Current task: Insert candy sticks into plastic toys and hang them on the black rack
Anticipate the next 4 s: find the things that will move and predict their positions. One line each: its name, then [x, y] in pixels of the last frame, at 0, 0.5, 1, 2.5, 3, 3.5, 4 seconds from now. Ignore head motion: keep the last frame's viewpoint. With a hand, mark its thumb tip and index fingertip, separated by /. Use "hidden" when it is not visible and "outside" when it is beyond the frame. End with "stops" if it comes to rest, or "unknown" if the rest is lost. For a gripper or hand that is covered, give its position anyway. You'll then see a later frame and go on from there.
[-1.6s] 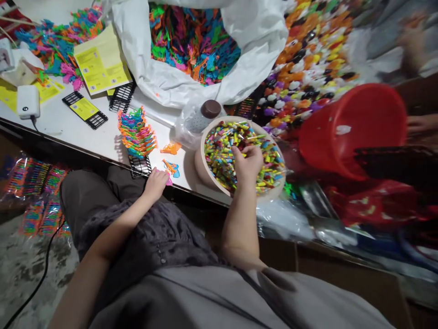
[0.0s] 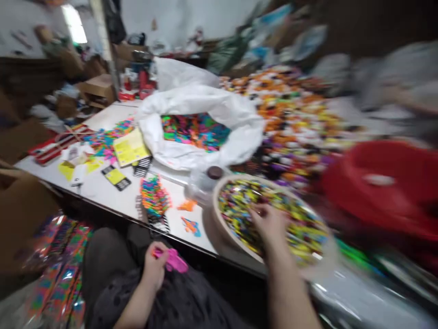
pink plastic toy: [173, 261] [161, 249] [155, 259] [152, 258] [153, 261] [150, 252] [153, 257]
blue and orange plastic toy: [191, 227] [191, 227] [191, 227] [191, 227] [193, 230] [161, 265] [163, 268]
blue candy stick: hidden [207, 231] [172, 253] [165, 258] [167, 262] hidden hidden
red-tipped candy stick: hidden hidden hidden [241, 221] [202, 231] [174, 250] [173, 256]
left hand: [171, 253]/[164, 253] [164, 248]/[155, 238] [159, 257]/[148, 250] [150, 254]/[151, 251] [153, 254]/[155, 249] [161, 256]/[158, 252] [163, 258]/[158, 254]
right hand: [247, 202]/[255, 209] [207, 233]/[210, 227] [171, 259]/[169, 251] [232, 221]/[234, 219] [191, 236]/[199, 229] [171, 256]/[170, 249] [171, 260]/[169, 255]

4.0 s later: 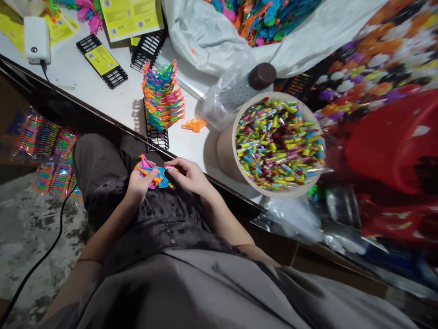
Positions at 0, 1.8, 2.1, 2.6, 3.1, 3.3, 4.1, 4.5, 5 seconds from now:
pink plastic toy: [147, 167] [151, 186] [165, 186] [172, 194] [143, 128] [149, 122] [158, 120] [155, 131] [155, 130]
blue and orange plastic toy: [157, 177] [179, 126] [176, 124] [173, 126] [175, 124] [179, 120] [180, 122] [172, 130] [170, 125]
black plastic rack: [157, 122] [157, 122] [157, 122] [157, 122] [157, 122] [157, 122] [158, 112] [157, 120] [155, 125]
left hand: [159, 169]/[152, 165] [151, 197]/[155, 194] [154, 197]/[155, 195] [153, 201]/[159, 198] [146, 132]/[139, 128] [148, 130]/[141, 125] [152, 130]/[147, 127] [150, 134]/[148, 131] [151, 139]/[148, 137]
right hand: [168, 171]/[165, 166] [167, 135]/[171, 129] [165, 134]/[171, 130] [165, 132]/[169, 129] [166, 133]/[168, 131] [167, 132]/[170, 129] [166, 130]/[170, 129] [167, 134]/[169, 131] [166, 139]/[168, 138]

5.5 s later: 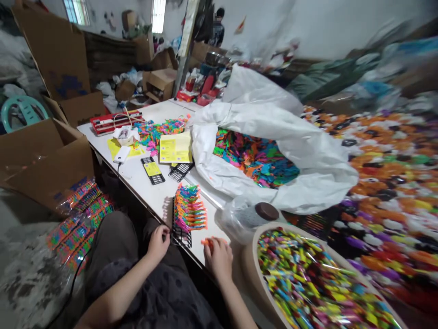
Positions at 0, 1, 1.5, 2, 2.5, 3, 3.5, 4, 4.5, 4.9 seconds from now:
orange plastic toy: [207, 242] [173, 255] [182, 255] [170, 246] [161, 251] [163, 257] [158, 252] [161, 250] [164, 252] [175, 256]
yellow candy stick: hidden hidden hidden [322, 274] [295, 268] [182, 263] [256, 251] hidden hidden hidden
blue candy stick: hidden hidden hidden hidden hidden hidden hidden hidden [296, 270] [198, 256]
left hand: [167, 235]/[169, 233] [177, 254]/[177, 245] [183, 254]/[183, 253] [178, 250]/[168, 234] [171, 251]/[172, 247] [171, 258]/[166, 250] [168, 253]/[161, 246] [170, 249]/[164, 242] [174, 250]/[168, 244] [184, 255]/[178, 249]
right hand: [207, 244]/[208, 239] [273, 266]/[281, 264] [285, 261]/[290, 260] [303, 266]/[311, 273] [282, 267]/[292, 266] [182, 267]/[180, 259] [255, 259]/[256, 249] [288, 285]/[284, 277] [297, 274]/[298, 271] [203, 261]/[197, 253]

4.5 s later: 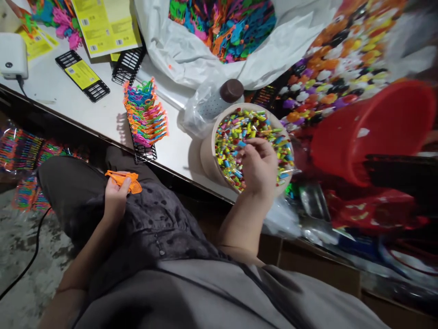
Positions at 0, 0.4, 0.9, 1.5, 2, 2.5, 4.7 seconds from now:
orange plastic toy: [125, 181] [136, 180] [131, 180] [128, 181] [136, 180] [101, 169] [67, 153]
blue candy stick: [242, 144] [156, 171] [151, 177] [143, 181] [148, 183] [119, 176] [78, 172]
left hand: [131, 177]/[125, 173] [141, 177]/[136, 173] [137, 177]/[131, 174] [135, 179]/[129, 175] [143, 178]/[137, 176] [103, 165]/[104, 165] [74, 158]/[85, 157]
right hand: [242, 148]/[243, 145] [160, 174]/[155, 169] [154, 180]/[146, 174] [151, 189]/[141, 181] [150, 193]/[144, 184] [225, 164]/[229, 160] [272, 122]/[268, 136]

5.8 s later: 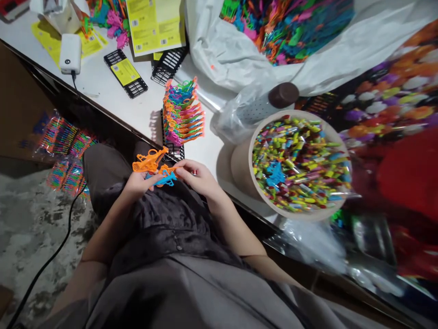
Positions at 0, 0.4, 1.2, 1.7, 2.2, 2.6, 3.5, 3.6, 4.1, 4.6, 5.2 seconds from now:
orange plastic toy: [149, 161] [132, 159] [137, 155] [135, 160] [145, 156] [133, 153] [142, 140] [149, 138] [153, 141] [164, 140] [166, 144]
blue and orange plastic toy: [164, 176] [154, 171] [158, 172] [156, 176] [200, 160] [198, 141] [183, 140] [184, 140] [186, 145] [187, 143] [184, 147]
blue candy stick: [174, 169] [166, 174] [174, 169] [169, 176] [193, 165] hidden hidden hidden hidden hidden hidden
left hand: [164, 174]/[159, 176] [152, 167]/[152, 160] [158, 167]/[157, 164] [155, 170]/[153, 167] [138, 164]/[138, 160] [125, 165]/[126, 157] [152, 148]/[144, 144] [154, 147]/[144, 144] [162, 144]/[154, 141] [165, 144]/[160, 142] [165, 146]/[161, 141]
right hand: [177, 168]/[174, 170] [161, 177]/[164, 173] [170, 172]/[171, 167] [168, 180]/[166, 174] [191, 158]/[196, 155] [190, 145]/[190, 143] [185, 145]/[185, 140] [185, 144]/[185, 141] [184, 148]/[187, 147] [184, 148]/[186, 146] [183, 144]/[181, 142]

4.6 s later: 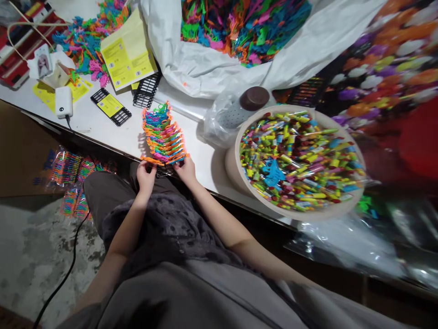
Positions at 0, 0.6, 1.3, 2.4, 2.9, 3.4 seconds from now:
black plastic rack: [163, 150] [161, 155] [159, 151] [172, 160] stops
right hand: [175, 164]/[177, 163] [172, 162]/[171, 159] [172, 161]/[170, 154] [252, 162]/[243, 151] [254, 169]/[242, 160] [240, 156]/[239, 145]

